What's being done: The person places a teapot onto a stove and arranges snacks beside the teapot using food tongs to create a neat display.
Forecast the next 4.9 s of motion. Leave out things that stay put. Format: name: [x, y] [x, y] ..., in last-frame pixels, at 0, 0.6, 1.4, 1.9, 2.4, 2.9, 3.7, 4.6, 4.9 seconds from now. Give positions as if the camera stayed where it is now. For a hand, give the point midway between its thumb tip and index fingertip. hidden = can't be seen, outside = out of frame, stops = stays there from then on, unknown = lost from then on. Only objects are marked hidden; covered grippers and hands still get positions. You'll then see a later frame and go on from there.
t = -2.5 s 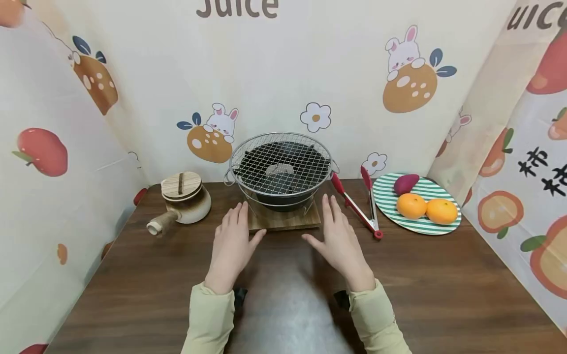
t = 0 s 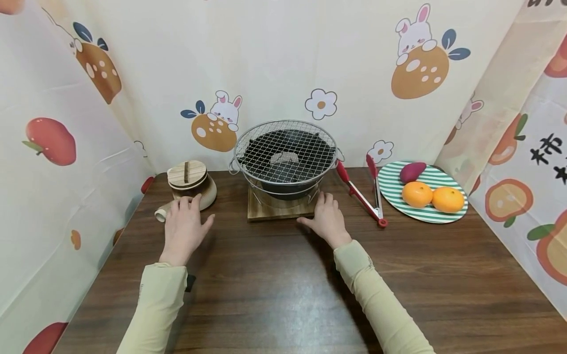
ceramic teapot with wooden lid: [192, 187] [192, 187] [192, 187] [192, 187] [193, 187] [193, 188] [193, 178] [190, 151] [196, 140]
left hand: [204, 206] [177, 201] [168, 204] [169, 208] [174, 210] [173, 208] [172, 199] [167, 172] [174, 159]

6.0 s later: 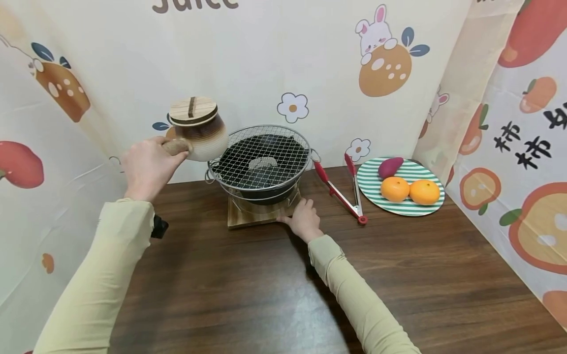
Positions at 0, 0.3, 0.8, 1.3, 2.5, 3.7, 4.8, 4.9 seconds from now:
ceramic teapot with wooden lid: [198, 129] [205, 130] [212, 131] [220, 131] stops
left hand: [177, 147] [183, 147] [191, 146] [198, 144] [199, 143] [188, 181] [225, 210] [227, 210]

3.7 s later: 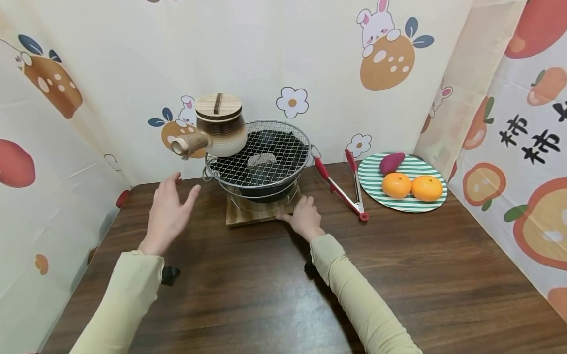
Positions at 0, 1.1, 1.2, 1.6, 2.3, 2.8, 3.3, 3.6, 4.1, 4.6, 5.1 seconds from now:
left hand: [184, 179] [223, 208] [225, 208] [232, 210] [236, 210] [237, 210] [238, 208] [238, 210] [239, 216] stops
right hand: [289, 208] [289, 209] [289, 209] [289, 208] [290, 207] [290, 208] [310, 201] [323, 191] [339, 183] [344, 185] [348, 183]

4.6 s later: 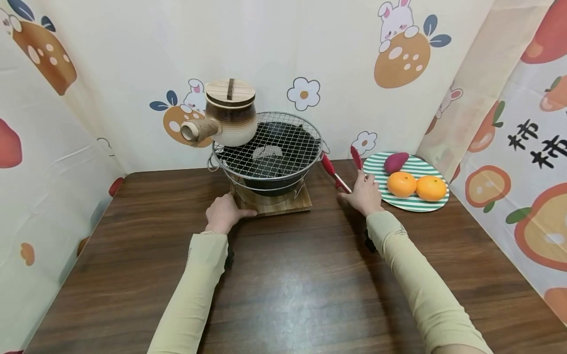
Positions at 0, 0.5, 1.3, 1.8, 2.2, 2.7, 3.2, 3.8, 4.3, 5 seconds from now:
red-tipped metal tongs: [351, 178] [351, 178] [354, 175] [364, 174] [378, 176] [399, 180] [411, 185] [415, 193] [418, 195] [419, 197]
right hand: [351, 183] [355, 180] [361, 177] [370, 178] [385, 182] [409, 186] [422, 193] [427, 201] [432, 204] [431, 204]

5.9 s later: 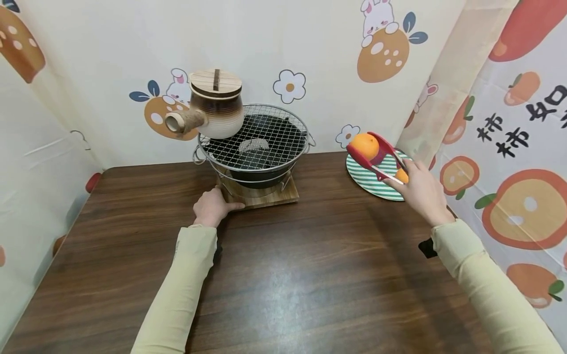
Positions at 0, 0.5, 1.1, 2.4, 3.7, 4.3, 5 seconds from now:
red-tipped metal tongs: [385, 165] [364, 143] [343, 131] [310, 122] [291, 116] [290, 116] [296, 111]
orange: [364, 148] [341, 124] [319, 114] [286, 109] [268, 107] stops
right hand: [395, 169] [375, 150] [353, 137] [321, 128] [299, 121] [298, 120] [306, 115]

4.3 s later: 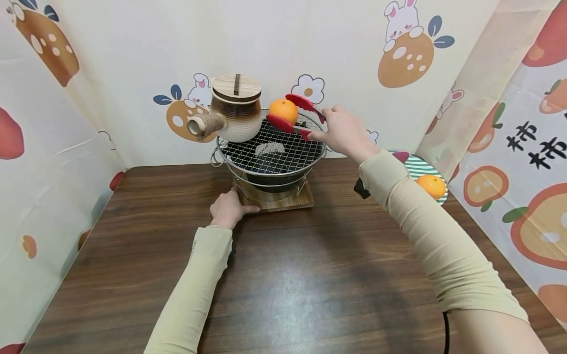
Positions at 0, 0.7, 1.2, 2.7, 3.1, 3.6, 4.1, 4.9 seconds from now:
red-tipped metal tongs: [308, 120] [315, 116] [342, 118] [412, 154] [427, 166] [435, 178] [447, 189] [455, 197]
right hand: [316, 124] [325, 119] [352, 127] [420, 158] [434, 169] [447, 182] [461, 196] [470, 208]

